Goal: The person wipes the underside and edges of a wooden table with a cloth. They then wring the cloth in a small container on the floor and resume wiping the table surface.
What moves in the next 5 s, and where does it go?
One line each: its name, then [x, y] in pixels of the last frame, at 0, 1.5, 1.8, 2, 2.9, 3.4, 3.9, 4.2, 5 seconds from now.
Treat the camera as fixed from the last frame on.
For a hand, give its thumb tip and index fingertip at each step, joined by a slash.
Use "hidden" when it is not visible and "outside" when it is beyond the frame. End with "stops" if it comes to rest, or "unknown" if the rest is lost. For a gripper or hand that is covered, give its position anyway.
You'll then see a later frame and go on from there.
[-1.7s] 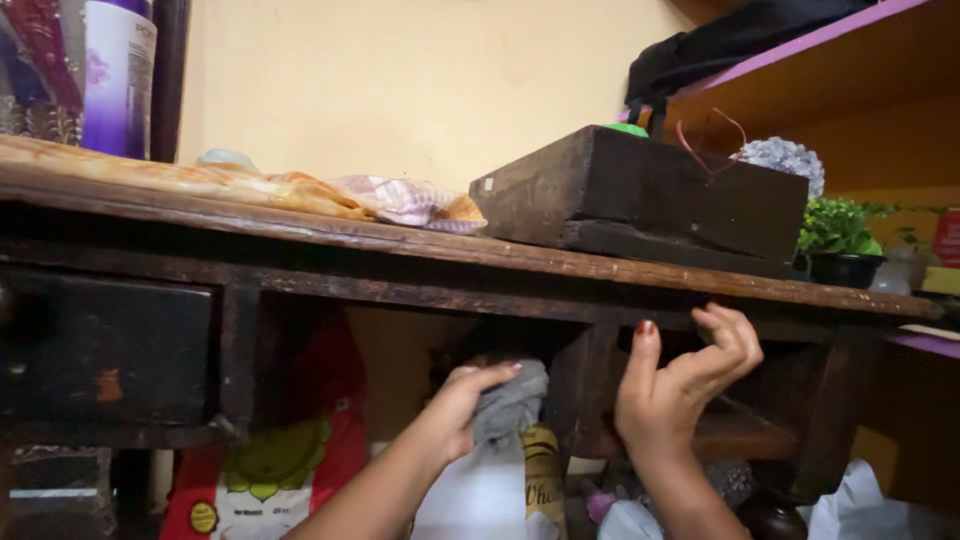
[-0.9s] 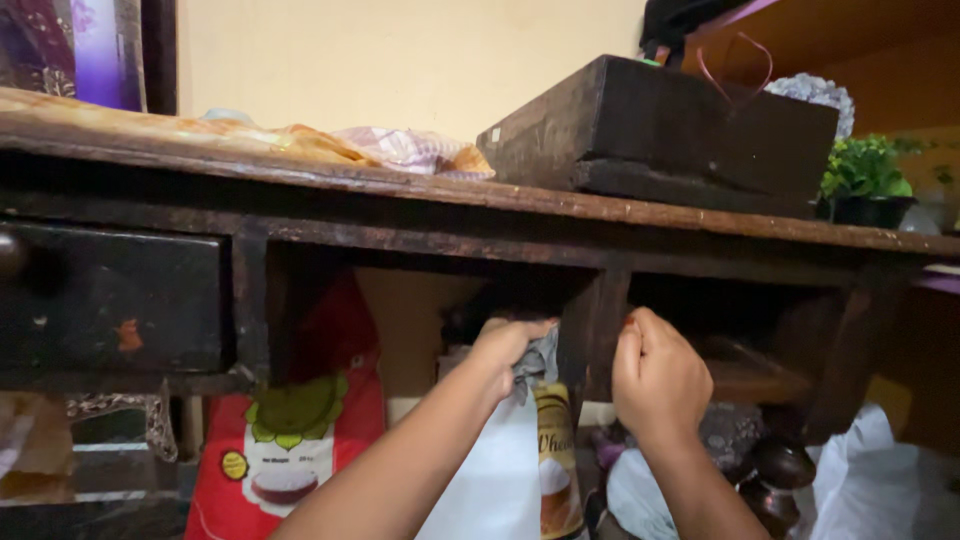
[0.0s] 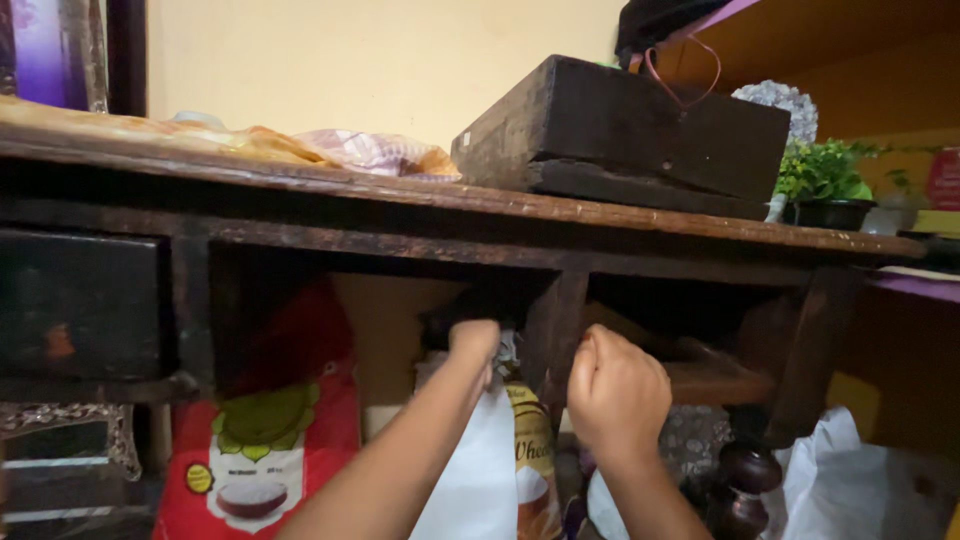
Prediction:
grey cleaning cloth: [504, 353] hidden [504, 349] [506, 356] [506, 358] [506, 358] [513, 338] [516, 330] [514, 348]
left hand: [499, 328]/[495, 325] [488, 297]/[477, 286] [505, 321]/[501, 324] [525, 332]/[517, 331] [498, 298]/[493, 291] [507, 329]/[502, 339] [522, 312]/[509, 309] [520, 326]/[506, 310] [512, 337]/[499, 330]

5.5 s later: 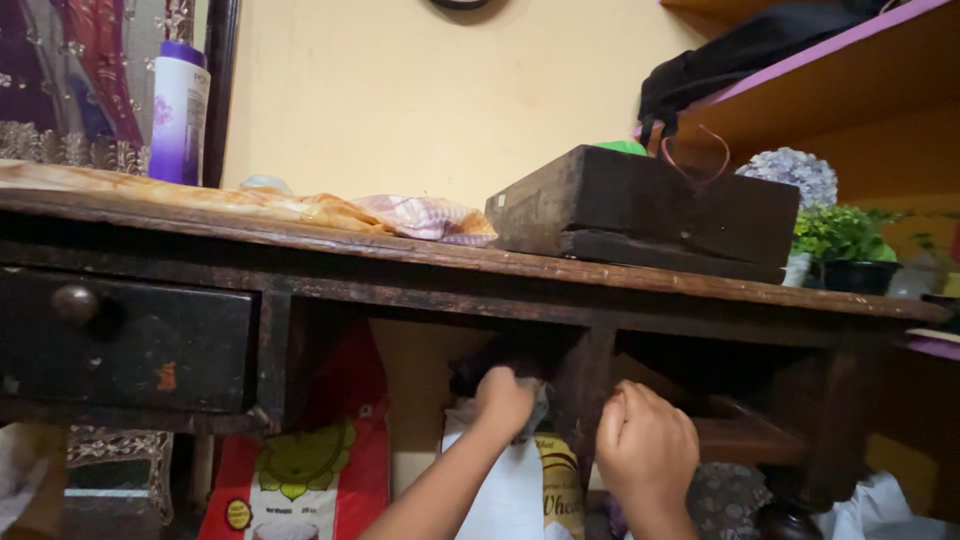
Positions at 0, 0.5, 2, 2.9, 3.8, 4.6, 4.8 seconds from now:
grey cleaning cloth: [533, 405] [538, 384] [543, 396] [549, 386] [546, 396] hidden hidden
left hand: [537, 380]/[521, 375] [529, 415]/[544, 391] [532, 399]/[534, 395] [527, 401]/[544, 392] [525, 406]/[547, 400] [527, 377]/[520, 366] [527, 357]/[526, 337]
right hand: [617, 399]/[619, 390] [623, 397]/[622, 397] [622, 403]/[623, 415] [619, 401]/[620, 412] [618, 405]/[618, 413] [631, 410]/[627, 413] [631, 411]/[627, 421]

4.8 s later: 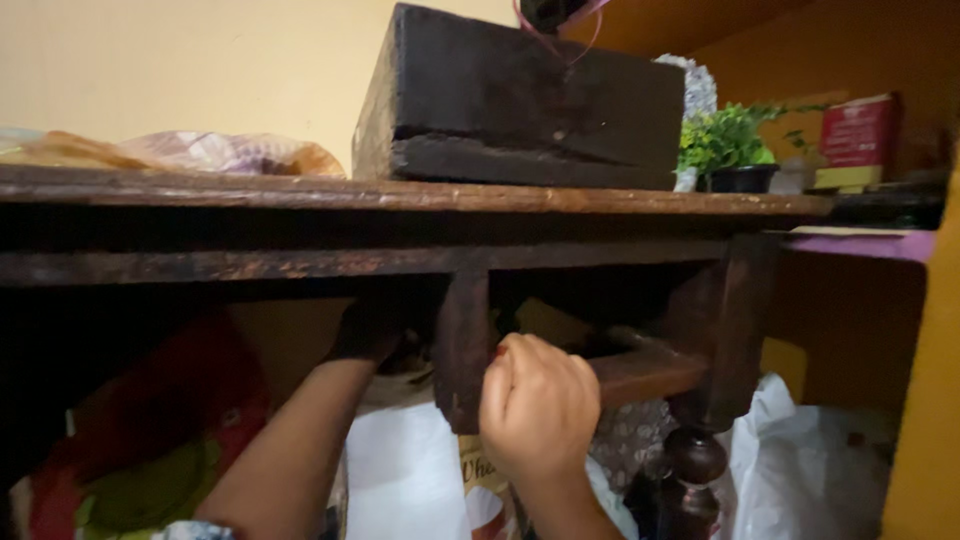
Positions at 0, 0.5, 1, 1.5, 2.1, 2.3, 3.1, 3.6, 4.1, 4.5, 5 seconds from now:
grey cleaning cloth: hidden hidden [410, 365] [404, 365] [407, 361] [410, 365] outside outside outside outside outside
left hand: [409, 318]/[406, 296] [401, 343]/[401, 334] [396, 387]/[424, 372] [382, 383]/[415, 352] [390, 394]/[412, 370] [393, 380]/[415, 358] [350, 523]/[356, 504] outside outside outside outside
right hand: [505, 359]/[503, 371] [504, 361]/[504, 372] [493, 356]/[497, 347] [493, 359]/[495, 352] [492, 358]/[495, 353] [493, 359]/[497, 359] [487, 422]/[490, 403] outside outside outside outside

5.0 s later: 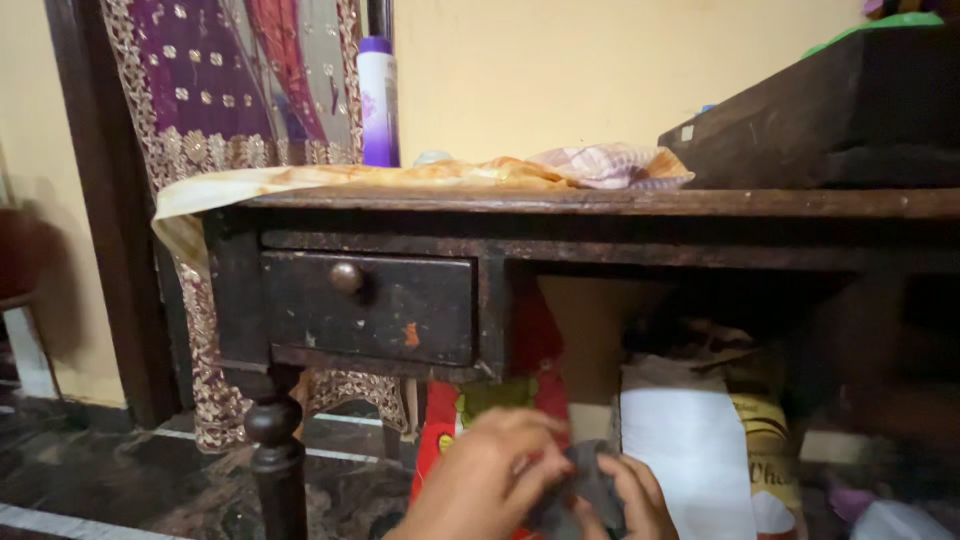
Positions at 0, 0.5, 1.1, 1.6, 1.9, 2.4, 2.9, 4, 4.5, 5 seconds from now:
grey cleaning cloth: [582, 488] [554, 443] [532, 300] [528, 299] [527, 340] [533, 290] [537, 294] [539, 329] [528, 333] [527, 369]
left hand: [555, 456]/[554, 438] [428, 252]/[427, 211] [463, 195]/[448, 197] [465, 188]/[450, 193] stops
right hand: [585, 501]/[603, 464] [586, 451]/[579, 415] [517, 330]/[517, 284] [524, 340]/[519, 289] [512, 382]/[515, 323] [530, 321]/[520, 278] [527, 318]/[523, 287] [536, 357]/[528, 326] [530, 376]/[521, 322] [530, 402]/[522, 348]

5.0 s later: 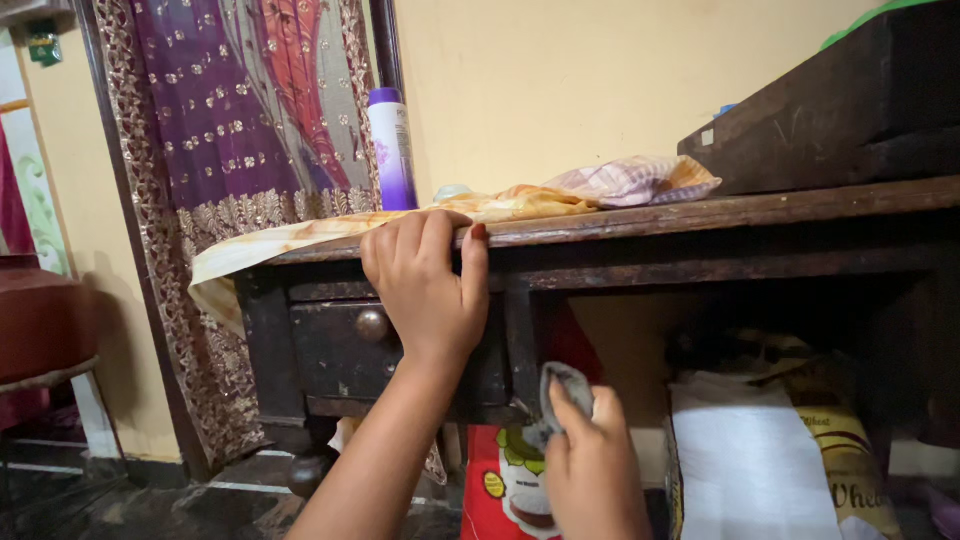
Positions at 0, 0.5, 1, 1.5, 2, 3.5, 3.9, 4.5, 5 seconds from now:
grey cleaning cloth: [561, 402] [566, 325] [557, 336] [565, 355] [560, 327] [561, 409] [561, 325] [551, 335] [561, 331]
right hand: [568, 438]/[554, 380] [565, 351]/[550, 307] [562, 377]/[546, 323] [567, 387]/[551, 341] [562, 360]/[546, 313] [566, 441]/[554, 389] [562, 347]/[546, 309] [557, 371]/[541, 319] [563, 341]/[551, 311]

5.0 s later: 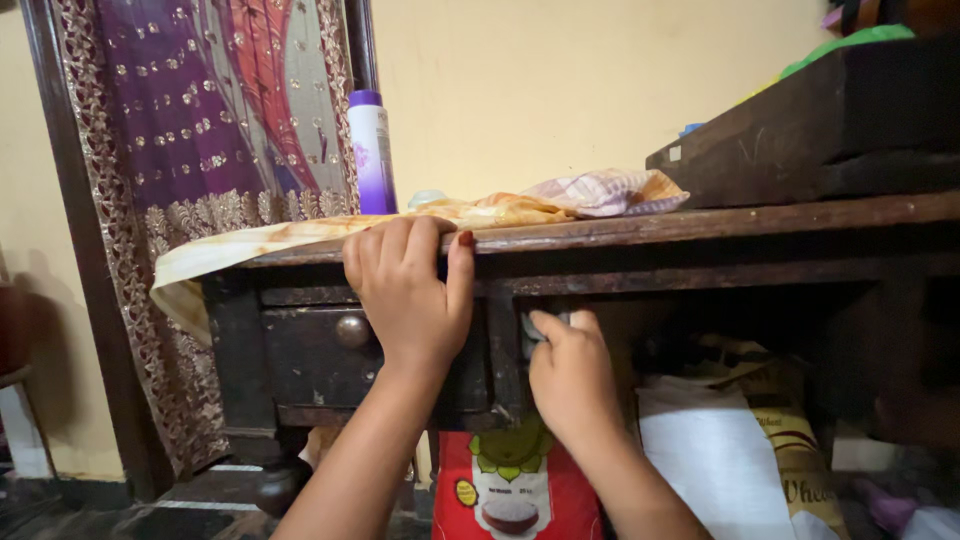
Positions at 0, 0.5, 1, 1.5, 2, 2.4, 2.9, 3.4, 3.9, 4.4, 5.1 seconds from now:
grey cleaning cloth: [543, 330] [544, 333] [545, 336] [545, 379] [546, 346] [549, 368] [545, 406] [550, 376] [545, 361] [541, 388] [542, 366]
right hand: [545, 339]/[533, 311] [550, 342]/[533, 310] [547, 354]/[539, 322] [549, 415]/[533, 370] [550, 376]/[535, 332] [554, 394]/[539, 356] [551, 431]/[541, 385] [552, 404]/[541, 362] [553, 395]/[537, 350] [551, 423]/[538, 375] [552, 407]/[537, 359]

